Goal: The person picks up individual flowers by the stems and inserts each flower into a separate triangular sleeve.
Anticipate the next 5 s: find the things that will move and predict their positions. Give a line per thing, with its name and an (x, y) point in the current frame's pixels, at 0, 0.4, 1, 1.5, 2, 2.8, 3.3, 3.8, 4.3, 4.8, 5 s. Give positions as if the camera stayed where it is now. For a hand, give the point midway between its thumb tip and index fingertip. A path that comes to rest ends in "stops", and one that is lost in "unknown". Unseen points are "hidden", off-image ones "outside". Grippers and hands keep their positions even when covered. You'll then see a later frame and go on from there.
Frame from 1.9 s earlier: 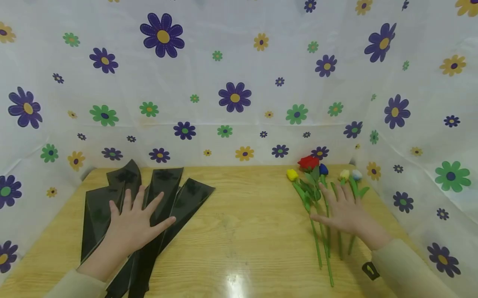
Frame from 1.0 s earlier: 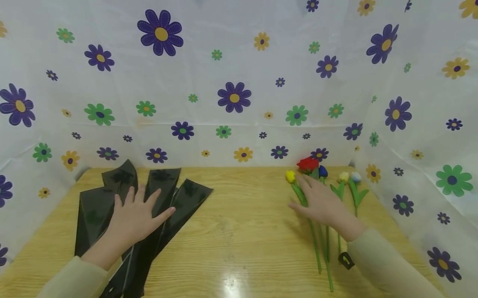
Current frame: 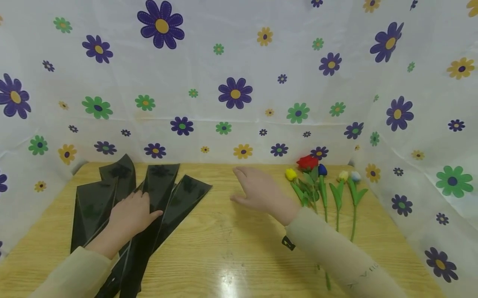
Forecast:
black triangular flower sleeve: (149, 227) (148, 227) (154, 225) (158, 229) (176, 220) (192, 210) (196, 200) (205, 208) (202, 213) (200, 214) (197, 213)
left hand: (151, 202) (150, 211) (153, 216) (163, 210) (180, 210) (190, 211) (183, 203) (191, 197) (231, 191) (241, 198) (241, 202)
right hand: (226, 181) (210, 185) (207, 194) (200, 198) (205, 191) (228, 185) (236, 183) (240, 193) (240, 199) stops

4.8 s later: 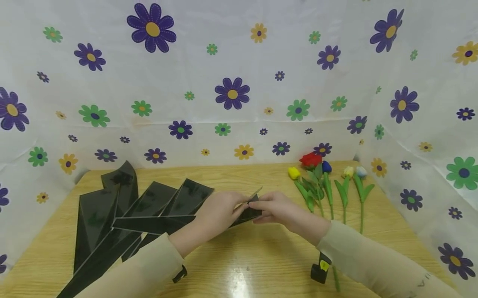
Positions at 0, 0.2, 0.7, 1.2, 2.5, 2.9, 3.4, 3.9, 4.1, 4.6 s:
black triangular flower sleeve: (196, 221) (194, 221) (190, 225) (188, 229) (185, 223) (184, 231) (181, 232) (179, 233) stops
left hand: (242, 200) (243, 204) (241, 203) (236, 201) (232, 199) (230, 198) (229, 199) (228, 201) stops
right hand: (240, 203) (241, 203) (243, 201) (244, 201) (250, 204) (255, 199) (278, 179) (290, 173) (292, 174) (291, 178)

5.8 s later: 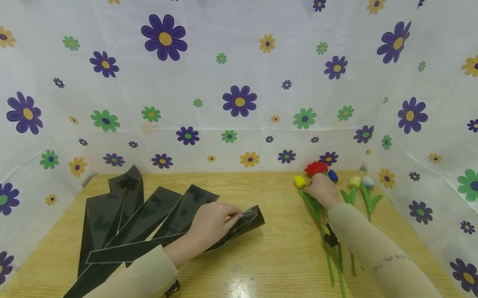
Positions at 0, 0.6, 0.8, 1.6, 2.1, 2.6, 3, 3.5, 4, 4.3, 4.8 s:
yellow tulip: (319, 221) (310, 221) (308, 218) (298, 196) (298, 176) (296, 174) (291, 175) (281, 184) (270, 196) (265, 202) (254, 209)
left hand: (236, 212) (234, 212) (235, 212) (233, 213) (233, 214) (233, 213) (233, 209) (232, 206) (236, 204) stops
right hand: (294, 190) (291, 183) (289, 179) (298, 157) (311, 146) (311, 146) (307, 147) (296, 153) (283, 161) (278, 166) (267, 177)

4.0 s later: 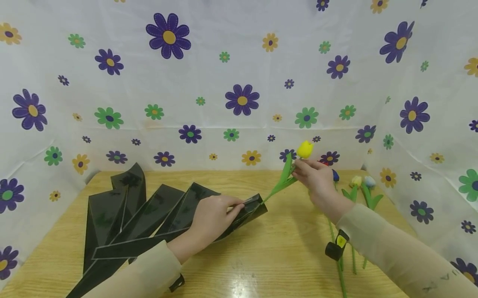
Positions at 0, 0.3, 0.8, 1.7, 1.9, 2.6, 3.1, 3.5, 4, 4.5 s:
yellow tulip: (272, 194) (267, 199) (256, 206) (242, 212) (240, 214) (235, 214) (234, 215) (232, 215) (229, 216) (220, 220)
right hand: (285, 160) (279, 165) (269, 176) (255, 196) (253, 200) (259, 203) (268, 201) (266, 201) (262, 203) (253, 210)

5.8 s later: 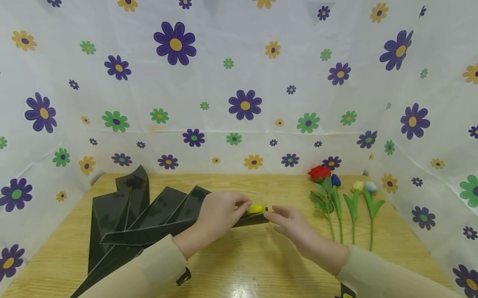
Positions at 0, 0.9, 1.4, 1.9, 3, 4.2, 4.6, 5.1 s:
black triangular flower sleeve: (192, 228) (194, 230) (195, 228) (203, 228) (212, 228) (226, 232) (223, 233) (219, 234)
yellow tulip: (220, 219) (225, 220) (225, 219) (229, 215) (223, 204) (225, 211) (224, 213) (219, 212)
left hand: (243, 201) (248, 199) (234, 196) (221, 205) (217, 197) (208, 201) (207, 199) (204, 198)
right hand: (260, 205) (252, 209) (253, 209) (255, 198) (227, 204) (227, 200) (225, 199) (221, 197)

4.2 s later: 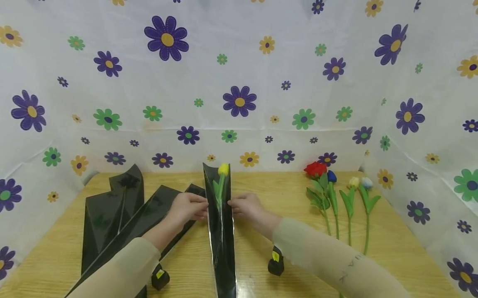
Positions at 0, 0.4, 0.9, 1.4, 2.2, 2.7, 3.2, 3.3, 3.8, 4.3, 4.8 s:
black triangular flower sleeve: (222, 230) (219, 231) (215, 232) (212, 232) stops
yellow tulip: (220, 209) (219, 212) (215, 211) (212, 210) stops
black triangular flower sleeve: (174, 232) (174, 232) (174, 232) (174, 232) (174, 232) (171, 232) (170, 231) (170, 231) (156, 215) (158, 199) (169, 203)
left hand: (203, 199) (202, 197) (199, 197) (195, 197) (182, 206) (180, 214) (177, 213) (176, 212) (167, 201) (172, 189) (193, 195)
right hand: (223, 198) (221, 197) (216, 195) (217, 193) (214, 192) (202, 203) (199, 210) (198, 210) (198, 210) (199, 192) (221, 175)

